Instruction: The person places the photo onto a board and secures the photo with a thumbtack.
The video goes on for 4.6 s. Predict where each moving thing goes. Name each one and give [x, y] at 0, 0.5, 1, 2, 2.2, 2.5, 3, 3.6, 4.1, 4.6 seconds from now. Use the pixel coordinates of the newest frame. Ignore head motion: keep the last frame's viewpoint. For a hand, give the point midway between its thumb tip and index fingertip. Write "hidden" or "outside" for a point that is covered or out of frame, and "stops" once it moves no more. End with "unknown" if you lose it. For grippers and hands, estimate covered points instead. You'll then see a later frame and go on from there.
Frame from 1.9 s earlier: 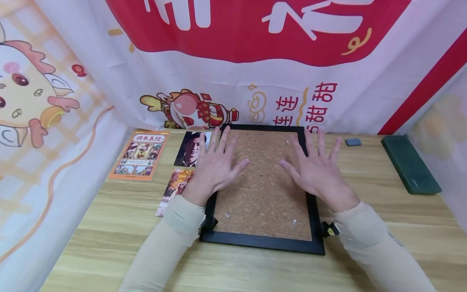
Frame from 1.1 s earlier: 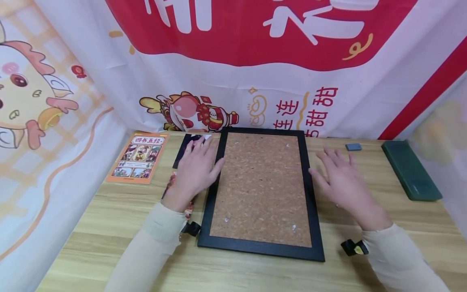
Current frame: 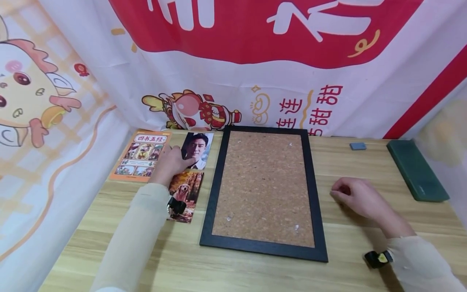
portrait photo of a man: [195, 151] [194, 148] [195, 145] [237, 148] [246, 150] [255, 151] [263, 152] stops
small metal thumbtack: hidden [336, 193] [337, 187] [332, 183] [332, 181] [330, 181] [325, 179] [300, 159] [279, 142] [270, 135]
left hand: [183, 155] [180, 145] [183, 142] [224, 146] [233, 147] [243, 147] [251, 149] stops
right hand: [327, 193] [332, 194] [335, 189] [329, 182] [328, 181] [327, 182] [321, 180] [297, 161] [277, 144] [267, 137]

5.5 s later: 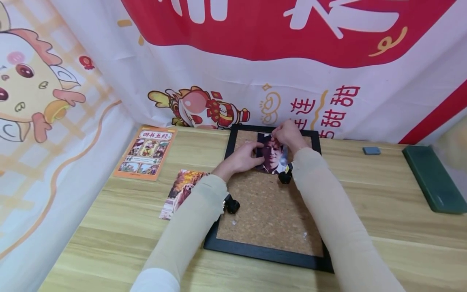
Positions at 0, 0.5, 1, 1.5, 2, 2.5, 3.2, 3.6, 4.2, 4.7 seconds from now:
photo of a dog in autumn leaves: [181, 192] [181, 192] [181, 192] [181, 192] [181, 192] [181, 192] [185, 202] [185, 199] [189, 196] [213, 202]
left hand: [260, 151] [261, 152] [261, 154] [251, 149] [221, 154] [187, 170] [179, 182] [176, 177] [180, 171] [203, 177]
right hand: [269, 136] [272, 136] [272, 137] [280, 137] [308, 156] [336, 189] [347, 210] [348, 214] stops

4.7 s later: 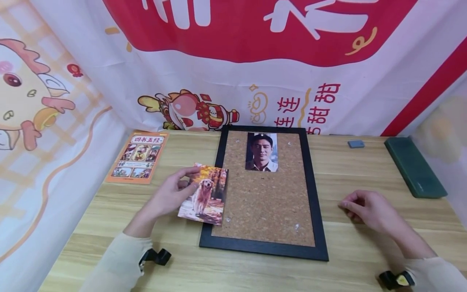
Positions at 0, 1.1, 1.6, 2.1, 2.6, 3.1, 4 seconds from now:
photo of a dog in autumn leaves: [204, 195] [257, 201] stops
small metal thumbtack: [339, 205] [329, 205] [314, 197] [285, 178] [266, 176] [261, 174] hidden
left hand: [196, 177] [243, 189] [248, 189] stops
right hand: [338, 204] [326, 206] [312, 197] [280, 182] [262, 177] [258, 176] [262, 178]

